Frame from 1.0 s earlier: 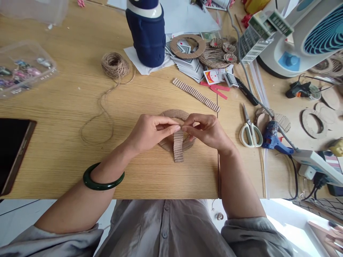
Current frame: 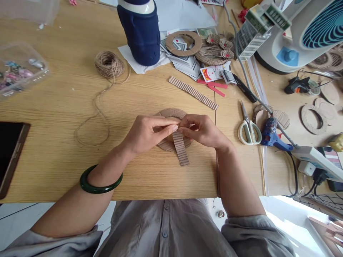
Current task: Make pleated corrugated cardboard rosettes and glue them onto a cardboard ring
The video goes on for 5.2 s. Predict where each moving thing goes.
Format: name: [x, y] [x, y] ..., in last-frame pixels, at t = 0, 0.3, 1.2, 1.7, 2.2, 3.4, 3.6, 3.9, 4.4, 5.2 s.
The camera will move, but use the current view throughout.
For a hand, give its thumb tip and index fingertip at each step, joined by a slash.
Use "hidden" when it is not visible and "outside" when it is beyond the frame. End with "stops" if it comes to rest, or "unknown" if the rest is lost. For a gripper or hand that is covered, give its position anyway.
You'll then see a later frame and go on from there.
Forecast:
short corrugated cardboard strip: [181, 147] [184, 149] [176, 121] [176, 121] [176, 121] [179, 128] [182, 132] [186, 142] [185, 142] [176, 123]
left hand: [176, 126]/[181, 125] [174, 132]/[177, 132] [170, 118]/[173, 117] [171, 120]/[173, 118] [170, 119]/[173, 118] [170, 121]/[173, 117] [170, 123]/[174, 121] [173, 128]/[176, 131] [175, 129]/[177, 127] [170, 119]/[173, 117]
right hand: [177, 130]/[182, 132] [177, 132]/[183, 135] [172, 120]/[174, 123] [171, 118]/[175, 122] [170, 118]/[175, 121] [170, 121]/[173, 119] [171, 121]/[175, 122] [175, 127]/[178, 131] [174, 128]/[179, 132] [171, 122]/[173, 123]

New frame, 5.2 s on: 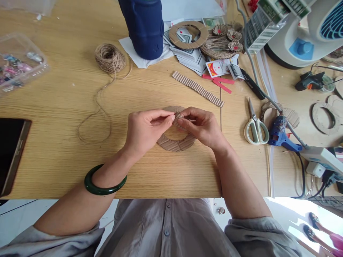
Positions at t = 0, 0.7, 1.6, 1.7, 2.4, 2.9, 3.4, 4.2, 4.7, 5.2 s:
short corrugated cardboard strip: [181, 121] [181, 123] [184, 127] [185, 129] [188, 132] [183, 139] [184, 140] [183, 125] [182, 124] [185, 124]
left hand: [174, 117]/[177, 115] [173, 118]/[178, 115] [176, 121]/[180, 115] [176, 121]/[179, 116] [176, 121]/[179, 118] [176, 122]/[181, 122] [180, 123]/[183, 121] [174, 115]/[178, 113] [174, 118]/[177, 115] [177, 118]/[180, 112]
right hand: [176, 121]/[177, 122] [175, 118]/[177, 121] [174, 116]/[179, 121] [175, 117]/[179, 122] [177, 115]/[177, 125] [178, 122]/[180, 127] [180, 124]/[184, 129] [176, 119]/[179, 120] [176, 120]/[180, 120] [177, 116]/[181, 118]

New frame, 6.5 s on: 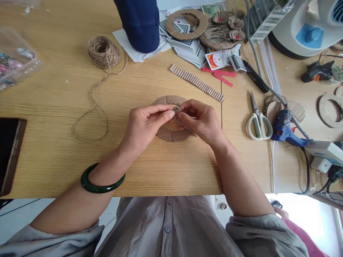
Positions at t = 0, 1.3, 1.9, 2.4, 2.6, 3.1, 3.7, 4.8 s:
short corrugated cardboard strip: [183, 121] [176, 114] [177, 115] [179, 117] [179, 119] [185, 128] [178, 117] [177, 114]
left hand: [175, 112]/[175, 106] [172, 113]/[173, 114] [173, 114]/[177, 114] [176, 119]/[178, 114] [173, 117]/[177, 114] [174, 118]/[180, 119] [172, 117]/[177, 116] [171, 113]/[173, 115]

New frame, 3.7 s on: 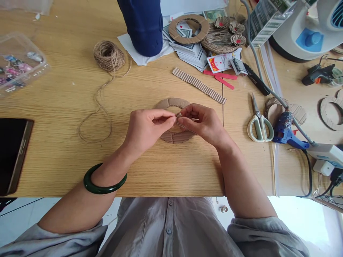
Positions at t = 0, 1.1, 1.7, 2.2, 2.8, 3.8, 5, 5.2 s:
short corrugated cardboard strip: [180, 119] [180, 115] [179, 117] [179, 114] [178, 115] [179, 115] [185, 124] [187, 126]
right hand: [177, 120]/[179, 119] [174, 116]/[178, 117] [174, 118]/[178, 119] [174, 115]/[179, 116] [174, 113]/[178, 114] [174, 114]/[179, 117] [178, 113]/[182, 115] [180, 114]/[185, 117]

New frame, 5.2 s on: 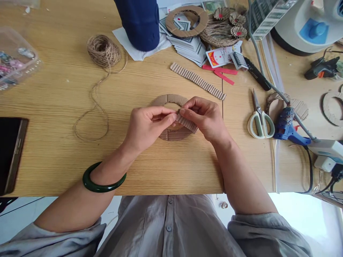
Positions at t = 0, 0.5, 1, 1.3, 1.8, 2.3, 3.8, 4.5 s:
short corrugated cardboard strip: [185, 123] [181, 121] [177, 114] [177, 113] [176, 114] [174, 111] [180, 110] [180, 111]
left hand: [176, 115]/[179, 115] [174, 117]/[176, 115] [173, 112]/[174, 111] [173, 112]/[175, 112] [173, 116]/[174, 114] [171, 112]/[172, 108] [173, 111]/[175, 109] [178, 119]/[178, 110]
right hand: [177, 110]/[183, 113] [173, 113]/[177, 114] [174, 110]/[179, 113] [173, 110]/[178, 113] [175, 116]/[177, 117] [172, 113]/[175, 114] [170, 110]/[177, 111] [173, 109]/[181, 112]

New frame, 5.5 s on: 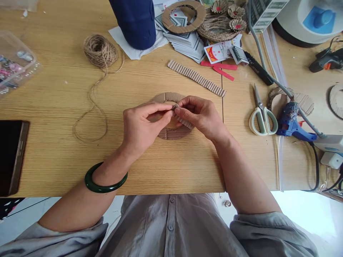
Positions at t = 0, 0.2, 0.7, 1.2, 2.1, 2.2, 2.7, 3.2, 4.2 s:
short corrugated cardboard strip: [182, 119] [182, 119] [184, 122] [179, 118] [179, 117] [177, 114] [190, 106] [190, 117] [207, 133]
scissors with pale handles: [261, 113] [261, 113] [261, 113] [261, 113] [261, 113] [261, 113] [264, 109] [255, 124] [207, 175]
left hand: [172, 113]/[176, 106] [173, 114]/[174, 107] [175, 117]/[176, 112] [171, 110]/[172, 109] [176, 120]/[175, 119] [175, 116]/[173, 116] [178, 109]/[175, 111] [177, 123]/[175, 124] [194, 139]/[188, 140]
right hand: [170, 108]/[177, 111] [171, 107]/[178, 112] [175, 114]/[180, 118] [174, 112]/[176, 114] [175, 119]/[178, 122] [178, 112]/[179, 114] [260, 122]/[251, 119] [252, 135]/[258, 127] [190, 188]/[195, 161]

